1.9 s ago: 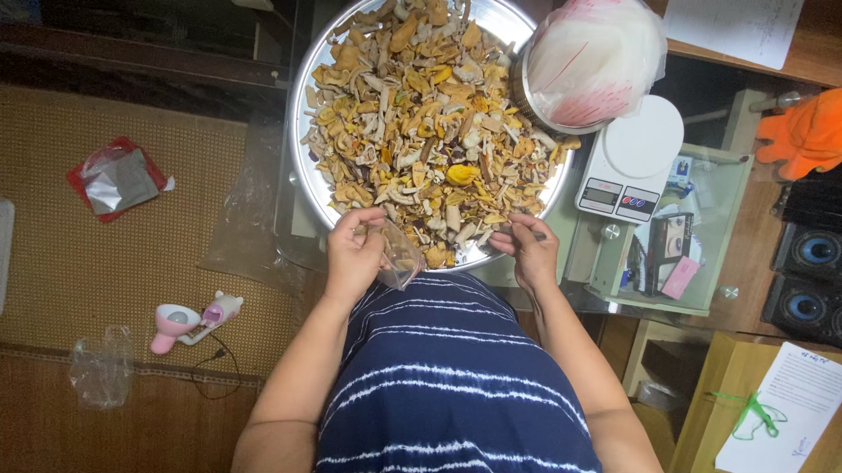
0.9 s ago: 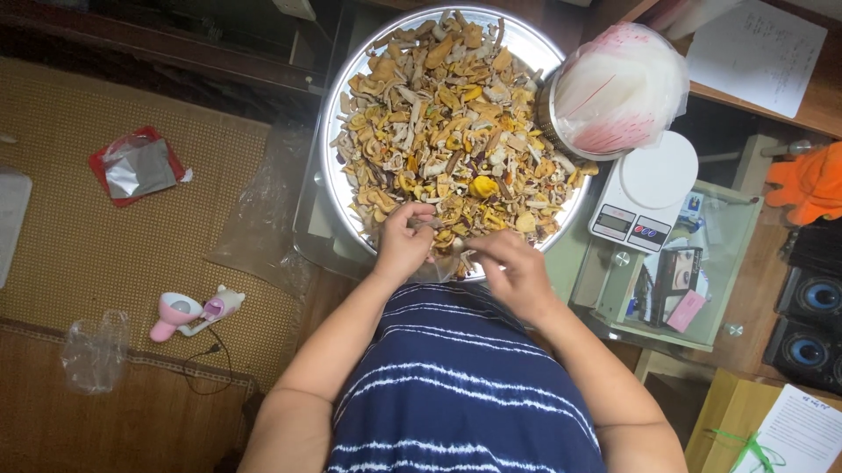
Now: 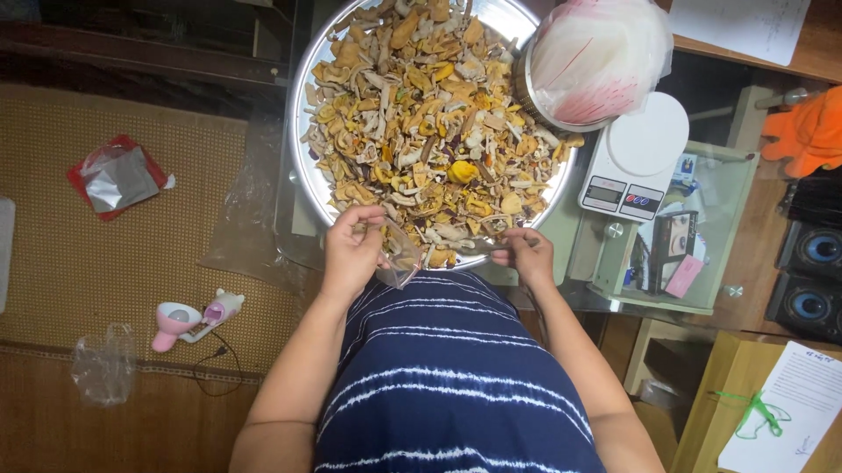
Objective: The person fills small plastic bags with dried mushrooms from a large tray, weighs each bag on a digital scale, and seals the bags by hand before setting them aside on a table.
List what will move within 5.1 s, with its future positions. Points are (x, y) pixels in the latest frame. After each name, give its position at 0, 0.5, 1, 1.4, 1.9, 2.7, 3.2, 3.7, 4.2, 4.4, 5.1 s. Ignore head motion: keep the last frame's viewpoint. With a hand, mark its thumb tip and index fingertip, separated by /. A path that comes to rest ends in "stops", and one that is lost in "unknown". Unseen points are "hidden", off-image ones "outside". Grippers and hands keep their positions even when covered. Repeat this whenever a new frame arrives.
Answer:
small clear zip bag: (397, 255) (409, 257) (427, 252) (429, 245) (423, 244) (420, 246) (419, 248) (398, 258) (406, 260) (411, 260) (429, 252)
metal spoon: (489, 244) (493, 233) (499, 220) (510, 223) (481, 233) (523, 280) (525, 273) (528, 263) (494, 242) (492, 241) (512, 225)
left hand: (375, 231)/(382, 209) (391, 234)/(398, 212) (412, 229)/(415, 206) (414, 221)/(417, 197) (407, 223)/(410, 199) (399, 231)/(405, 203) (401, 230)/(405, 202) (374, 242)/(379, 212) (383, 243)/(387, 214) (388, 244)/(392, 216) (416, 235)/(418, 209)
right hand: (512, 237)/(507, 233) (515, 231)/(512, 223) (522, 213)/(519, 205) (529, 214)/(526, 207) (508, 257)/(493, 253) (519, 285)/(523, 281) (438, 267)/(434, 234) (565, 236)/(544, 259) (532, 226)/(509, 236) (530, 223)/(505, 230) (558, 212)/(525, 215)

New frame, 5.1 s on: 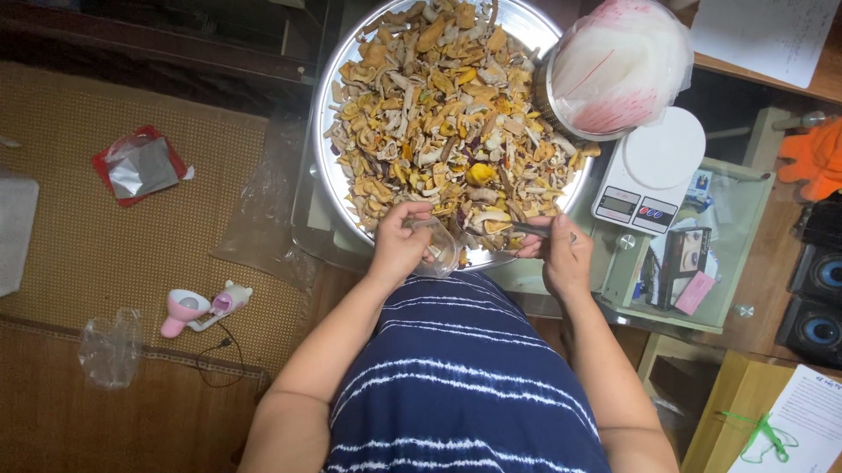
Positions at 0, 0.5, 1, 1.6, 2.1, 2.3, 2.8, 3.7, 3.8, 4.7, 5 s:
metal spoon: (520, 227) (450, 241) (522, 263) (502, 240) (508, 231) (519, 225) (464, 236) (537, 253) (534, 246) (508, 223) (463, 235)
left hand: (426, 230)/(430, 206) (419, 223)/(423, 201) (410, 227)/(411, 203) (410, 226)/(414, 202) (414, 226)/(416, 203) (415, 226)/(418, 202) stops
right hand: (566, 217)/(534, 219) (470, 274)/(464, 259) (563, 241)/(545, 257) (539, 225)/(521, 234) (547, 216)/(526, 222) (555, 210)/(530, 216) (481, 249)/(478, 247) (578, 235)/(558, 252) (573, 229)/(552, 242) (570, 213)/(541, 221) (497, 241)/(487, 238)

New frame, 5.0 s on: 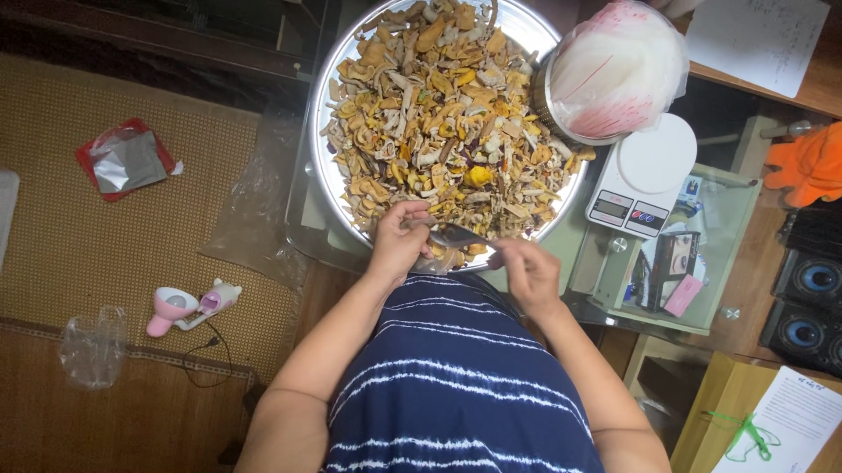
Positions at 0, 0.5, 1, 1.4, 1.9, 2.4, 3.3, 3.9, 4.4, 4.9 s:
small clear zip bag: (439, 250) (435, 250) (435, 248) (436, 247) (439, 246) (445, 246) (384, 254) (410, 252) (427, 251) (438, 240)
metal spoon: (466, 238) (548, 258) (534, 236) (527, 235) (532, 224) (478, 240) (528, 254) (519, 235) (522, 231) (545, 227)
left hand: (423, 229)/(426, 205) (421, 232)/(423, 208) (420, 232)/(423, 205) (420, 231)/(423, 204) (426, 229)/(429, 203) (428, 225)/(430, 201) (360, 240)/(359, 207) (386, 241)/(387, 208) (405, 240)/(407, 206) (418, 229)/(420, 197)
right hand: (500, 245)/(490, 241) (588, 243)/(571, 258) (569, 223)/(551, 235) (562, 227)/(543, 234) (563, 214)/(542, 219) (485, 242)/(478, 243) (560, 243)/(544, 256) (550, 227)/(533, 232) (555, 226)/(535, 228) (578, 215)/(551, 219)

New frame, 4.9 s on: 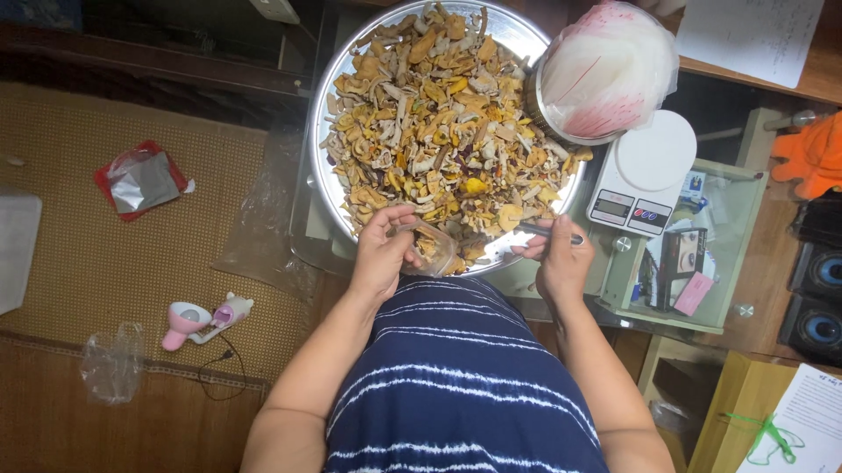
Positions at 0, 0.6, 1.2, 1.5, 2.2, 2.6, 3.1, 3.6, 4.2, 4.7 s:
small clear zip bag: (432, 248) (424, 250) (368, 246) (382, 253) (431, 287) (452, 290) (463, 287) (489, 292) (488, 275) (493, 256)
metal spoon: (529, 229) (440, 250) (516, 255) (509, 252) (530, 243) stops
white digital kitchen scale: (645, 172) (645, 172) (645, 172) (645, 172) (645, 172) (645, 172) (645, 172) (645, 172) (637, 159) (620, 171)
left hand: (411, 239)/(412, 208) (402, 237)/(400, 206) (340, 237)/(342, 207) (353, 243)/(357, 211) (399, 278)/(403, 245) (418, 285)/(422, 249) (429, 280)/(432, 245) (458, 284)/(462, 248) (456, 262)/(460, 227) (464, 245)/(464, 211)
right hand: (569, 216)/(544, 221) (455, 277)/(454, 266) (554, 254)/(539, 258) (525, 245)/(522, 246) (519, 301)/(517, 294) (511, 275)/(517, 253) (617, 264)/(622, 220) (620, 253)/(624, 221) (617, 130)/(675, 99) (595, 151)/(649, 108)

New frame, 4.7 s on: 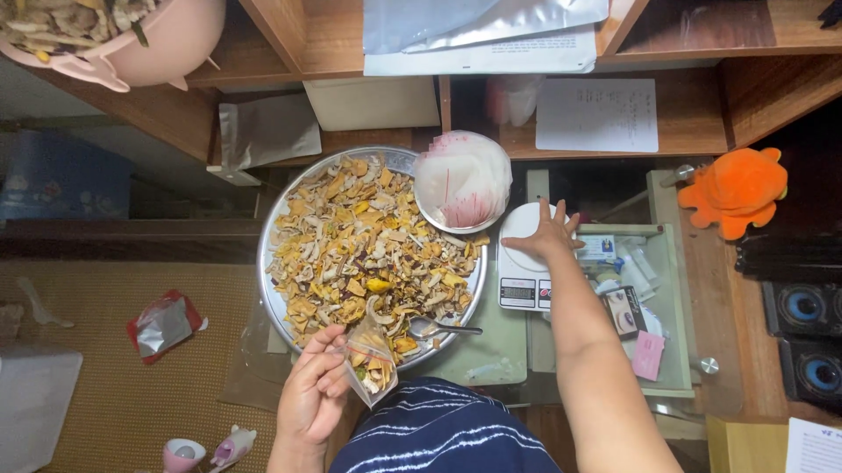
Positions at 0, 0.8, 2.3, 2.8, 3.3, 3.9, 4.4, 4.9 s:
small clear zip bag: (370, 364) (436, 430) (429, 391) (442, 409) (444, 414) (445, 416) (440, 408) (439, 411)
left hand: (338, 359)/(339, 328) (443, 402)/(471, 385) (427, 380)/(421, 358) (437, 399)/(434, 388) (436, 407)/(436, 398) (437, 406)/(436, 402) (418, 392)/(422, 384) (428, 403)/(428, 396)
right hand: (505, 244)/(544, 200) (455, 439)/(446, 378) (461, 372)/(467, 366) (453, 409)/(454, 382) (449, 406)/(453, 398) (450, 403)/(453, 399) (449, 401)/(455, 393) (447, 403)/(453, 400)

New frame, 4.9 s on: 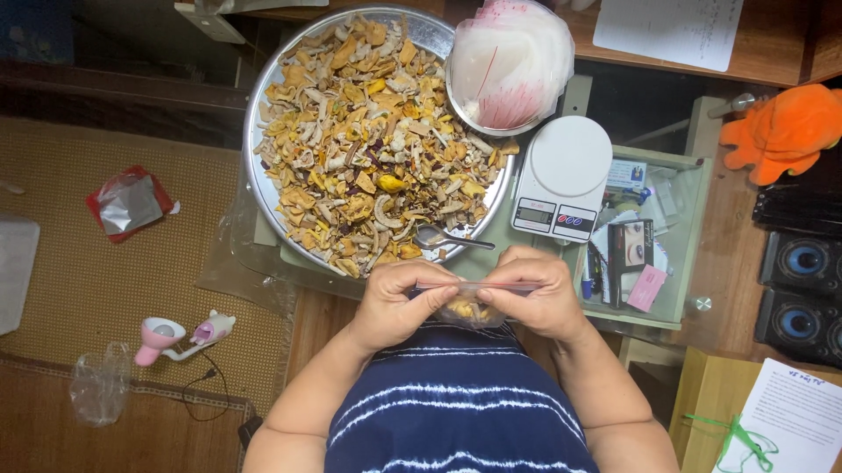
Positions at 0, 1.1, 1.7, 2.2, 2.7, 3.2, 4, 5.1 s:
small clear zip bag: (468, 304) (458, 288) (475, 274) (470, 270) (469, 283) (468, 290) (464, 299) (487, 276)
left hand: (459, 294)/(459, 287) (444, 271)/(448, 266) (449, 273)/(458, 266) (444, 270)/(449, 265) (452, 280)/(456, 272) (452, 277)/(455, 279) (440, 314)/(452, 285) (482, 286)/(467, 241)
right hand: (476, 296)/(483, 294) (486, 278)/(488, 274) (525, 236)/(487, 245) (520, 242)/(489, 249) (476, 279)/(481, 271) (473, 279)/(479, 277) (481, 319)/(479, 279) (526, 278)/(511, 277)

